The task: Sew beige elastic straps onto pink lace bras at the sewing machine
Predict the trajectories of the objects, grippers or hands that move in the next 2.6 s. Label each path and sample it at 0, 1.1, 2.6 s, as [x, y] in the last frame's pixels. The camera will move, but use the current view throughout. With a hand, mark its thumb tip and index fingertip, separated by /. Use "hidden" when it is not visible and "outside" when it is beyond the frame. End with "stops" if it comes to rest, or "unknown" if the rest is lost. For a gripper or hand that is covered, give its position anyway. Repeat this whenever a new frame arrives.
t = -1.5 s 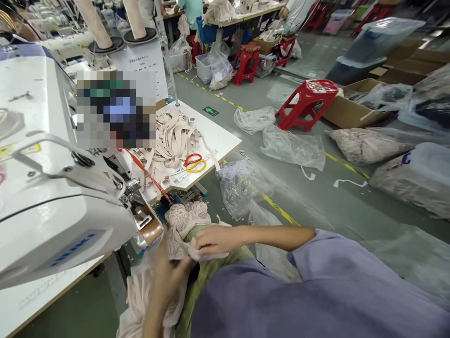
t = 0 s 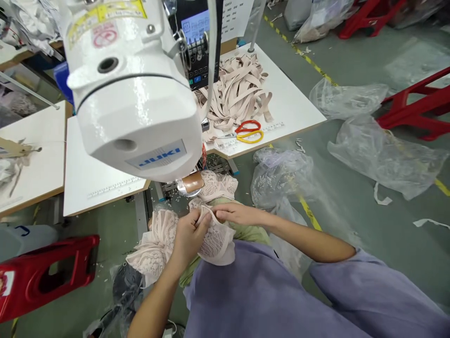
pink lace bra: [214, 239] [211, 220] [220, 224]
beige elastic strap: hidden [211, 202] [217, 194]
right hand: [212, 211]/[212, 221] [207, 217]/[204, 219] [215, 200]/[210, 206]

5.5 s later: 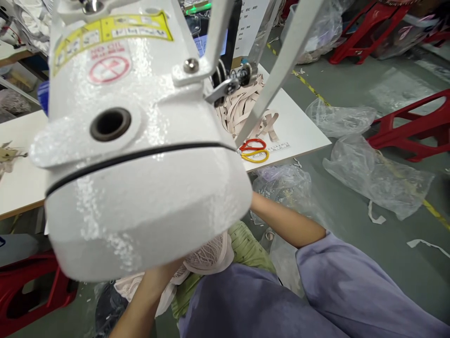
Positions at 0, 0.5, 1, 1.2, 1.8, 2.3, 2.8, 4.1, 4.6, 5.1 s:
pink lace bra: [210, 253] [211, 251] [208, 237] [208, 233] [212, 226] [219, 218] [221, 219] [205, 228] [197, 229] [197, 229]
beige elastic strap: hidden hidden hidden hidden hidden hidden hidden hidden [215, 200] [206, 204]
left hand: [195, 216]/[197, 211] [197, 216]/[199, 210] [187, 222]/[190, 217] [186, 223]/[189, 219] [188, 225]/[192, 218] [210, 230]/[196, 210] [213, 227]/[203, 205] unknown

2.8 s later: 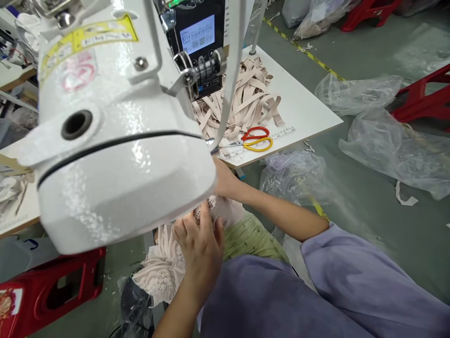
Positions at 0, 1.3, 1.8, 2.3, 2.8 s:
pink lace bra: [224, 210] [209, 220] [202, 222] [202, 222] [231, 216]
beige elastic strap: hidden hidden [218, 192] [209, 197] [223, 211]
right hand: [197, 175]/[196, 175] [203, 176]/[202, 173] [202, 198]/[205, 187] [199, 202]/[205, 189] [227, 220]/[222, 218]

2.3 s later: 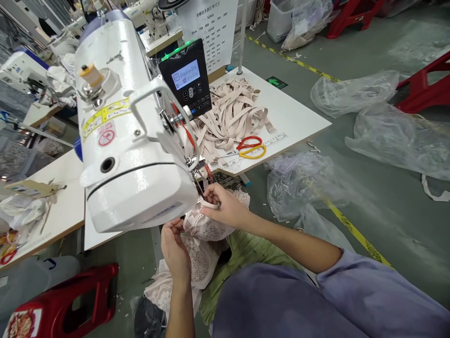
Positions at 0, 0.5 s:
pink lace bra: [204, 228] [230, 221]
beige elastic strap: [209, 205] [222, 217]
left hand: [168, 226]/[178, 220] [196, 227]/[209, 226]
right hand: [200, 210]/[205, 198] [225, 225]/[222, 224]

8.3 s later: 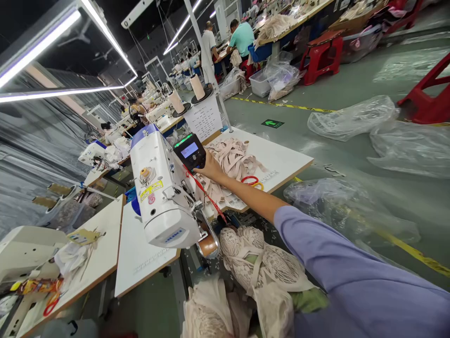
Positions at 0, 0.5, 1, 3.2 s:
pink lace bra: [271, 272] outside [289, 313] [224, 259]
right hand: [194, 168]/[200, 148] outside unknown

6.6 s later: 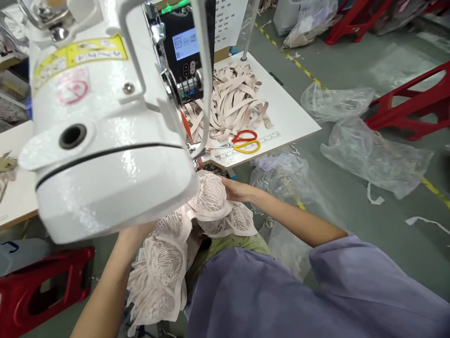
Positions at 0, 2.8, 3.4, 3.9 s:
pink lace bra: [197, 211] [203, 220] [169, 263] [153, 275]
pink lace bra: [238, 222] [238, 222] [201, 231] [214, 286]
left hand: [170, 197]/[157, 192] [194, 241]/[188, 225] [158, 327]/outside [187, 259]/[190, 258]
right hand: [219, 181]/[205, 181] [223, 205]/[232, 210] [210, 250]/[202, 235] [219, 306]/[237, 285]

